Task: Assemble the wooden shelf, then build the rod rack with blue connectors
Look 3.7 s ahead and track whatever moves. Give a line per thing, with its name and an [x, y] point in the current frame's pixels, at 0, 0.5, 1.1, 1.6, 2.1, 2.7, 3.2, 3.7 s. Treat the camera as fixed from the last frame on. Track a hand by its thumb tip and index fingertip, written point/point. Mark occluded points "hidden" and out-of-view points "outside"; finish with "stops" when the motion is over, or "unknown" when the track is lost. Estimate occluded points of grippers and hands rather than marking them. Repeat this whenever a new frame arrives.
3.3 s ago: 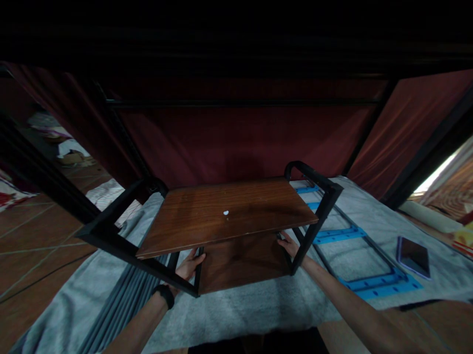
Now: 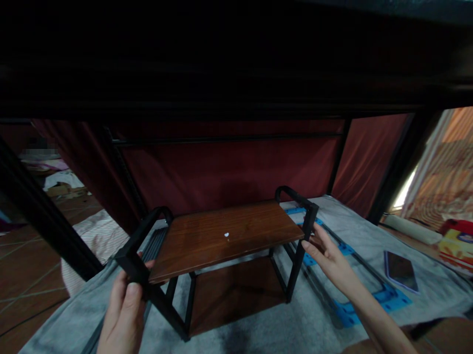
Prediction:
right hand: [305, 242]/[309, 217] [306, 244]/[314, 217] [305, 245]/[310, 217] [305, 239]/[309, 212] [301, 212]/[297, 207] [307, 216]/[304, 212] [312, 210]/[305, 206] [290, 204]/[289, 203]

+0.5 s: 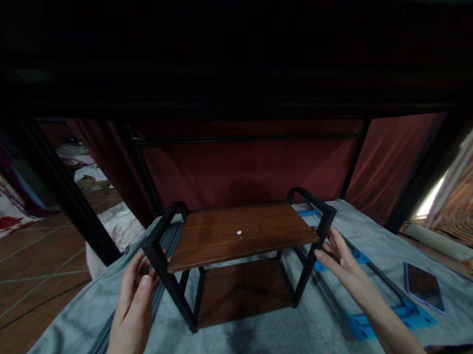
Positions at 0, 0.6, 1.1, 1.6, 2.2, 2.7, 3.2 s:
left hand: [149, 274]/[145, 252] [147, 275]/[147, 247] [132, 262]/[141, 234] [165, 224]/[166, 217] [158, 237]/[157, 232] [124, 225]/[148, 222] [170, 220]/[171, 218]
right hand: [317, 248]/[326, 221] [316, 250]/[322, 221] [317, 243]/[321, 216] [312, 216]/[308, 210] [319, 219]/[316, 215] [324, 214]/[317, 210] [301, 207]/[299, 205]

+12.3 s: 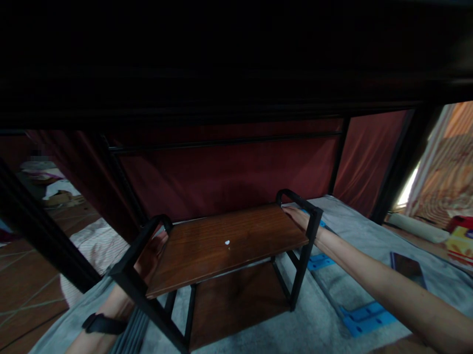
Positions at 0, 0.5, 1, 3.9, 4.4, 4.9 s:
two-tier wooden shelf with black metal frame: [231, 260] [227, 261] [228, 261] outside outside outside
left hand: [153, 233]/[164, 227] [153, 236]/[162, 231] [141, 248]/[150, 238] outside outside outside

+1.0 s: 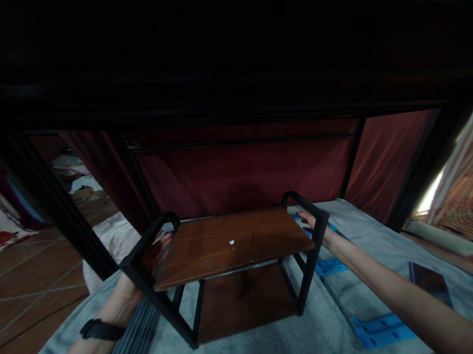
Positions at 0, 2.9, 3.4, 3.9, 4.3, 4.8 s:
two-tier wooden shelf with black metal frame: [236, 259] hidden outside outside outside outside
left hand: [156, 241]/[164, 233] outside outside outside outside outside
right hand: [299, 217]/[299, 216] outside outside outside outside outside

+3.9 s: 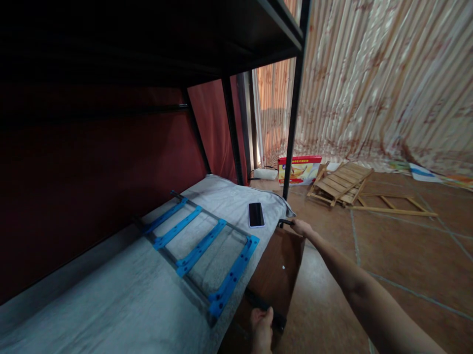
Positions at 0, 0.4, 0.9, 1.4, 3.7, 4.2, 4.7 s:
two-tier wooden shelf with black metal frame: [276, 274] [278, 278] [276, 277] [276, 279] hidden [197, 349] [197, 349]
gray ladder frame with blue connectors: [198, 245] [198, 245] [198, 245] [198, 245] [198, 245] [202, 248] [182, 246]
left hand: [277, 304]/[268, 317] [281, 321]/[274, 320] [278, 319]/[270, 314] [264, 309]/[263, 307] unknown

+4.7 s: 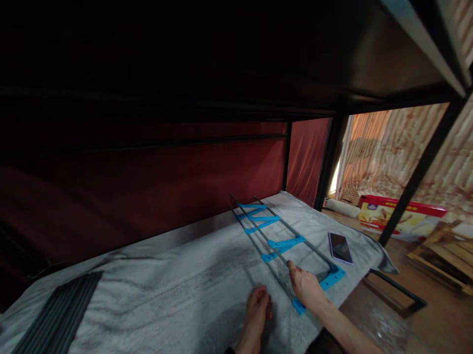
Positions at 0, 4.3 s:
gray ladder frame with blue connectors: [272, 241] [163, 336]
left hand: [269, 292]/[267, 290] outside
right hand: [297, 278]/[289, 266] [197, 344]/[197, 330]

